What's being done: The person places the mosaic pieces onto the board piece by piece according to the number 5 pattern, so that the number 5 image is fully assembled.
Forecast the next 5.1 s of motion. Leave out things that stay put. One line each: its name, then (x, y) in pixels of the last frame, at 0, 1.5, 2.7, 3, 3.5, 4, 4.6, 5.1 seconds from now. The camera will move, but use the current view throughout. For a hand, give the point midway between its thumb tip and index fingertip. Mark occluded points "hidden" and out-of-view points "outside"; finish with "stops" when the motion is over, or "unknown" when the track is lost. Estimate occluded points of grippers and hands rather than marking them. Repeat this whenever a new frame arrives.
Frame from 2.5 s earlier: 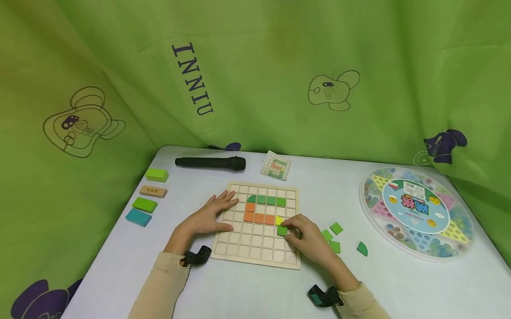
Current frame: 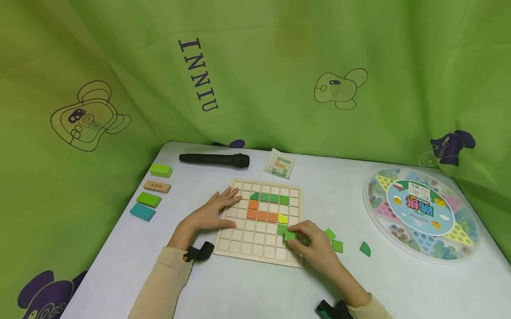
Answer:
dark green quarter-circle tile: (365, 249) (365, 249) (364, 248) (353, 245) (302, 250) (282, 252) stops
right hand: (289, 238) (344, 234) (363, 252) (351, 249) (299, 255) (277, 256) (277, 257) (290, 248)

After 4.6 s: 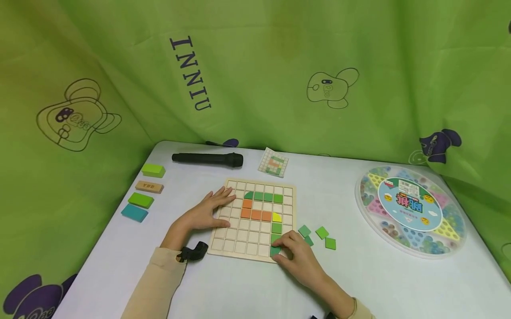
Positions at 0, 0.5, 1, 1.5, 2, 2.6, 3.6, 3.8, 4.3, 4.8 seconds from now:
light green square tile: (322, 232) (322, 232) (322, 233) (318, 231) (277, 245) (263, 250) stops
mint green square tile: (304, 230) (304, 230) (304, 230) (304, 230) (304, 230) (304, 230) (304, 230) (305, 232) (307, 228) (277, 243)
right hand: (271, 255) (283, 246) (321, 235) (317, 234) (275, 249) (261, 253) (306, 228) (306, 231) (307, 230) (276, 247)

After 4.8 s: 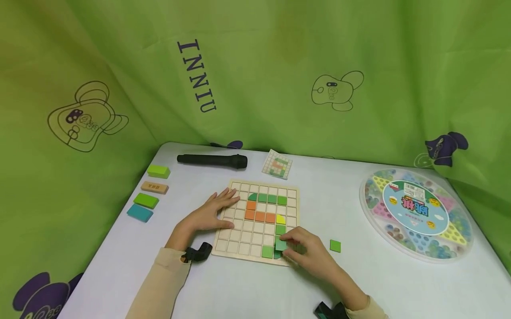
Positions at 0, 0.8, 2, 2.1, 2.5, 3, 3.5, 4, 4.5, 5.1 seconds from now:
mint green square tile: (281, 245) (256, 249) stops
dark green quarter-circle tile: (312, 245) (312, 245) (312, 245) (312, 245) (311, 246) (309, 243) (264, 247) (245, 248) stops
right hand: (280, 248) (254, 253) (304, 243) (309, 243) (308, 247) (309, 248) (263, 251) (243, 251) (244, 251) (255, 244)

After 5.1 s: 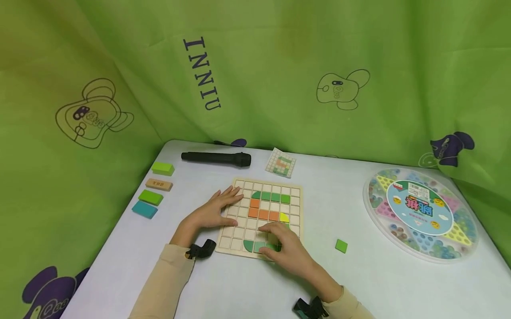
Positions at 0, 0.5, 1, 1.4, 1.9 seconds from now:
green square tile: (341, 245) (341, 245) (341, 245) (338, 242) (294, 237)
right hand: (259, 242) (318, 239) (342, 248) (339, 245) (295, 240)

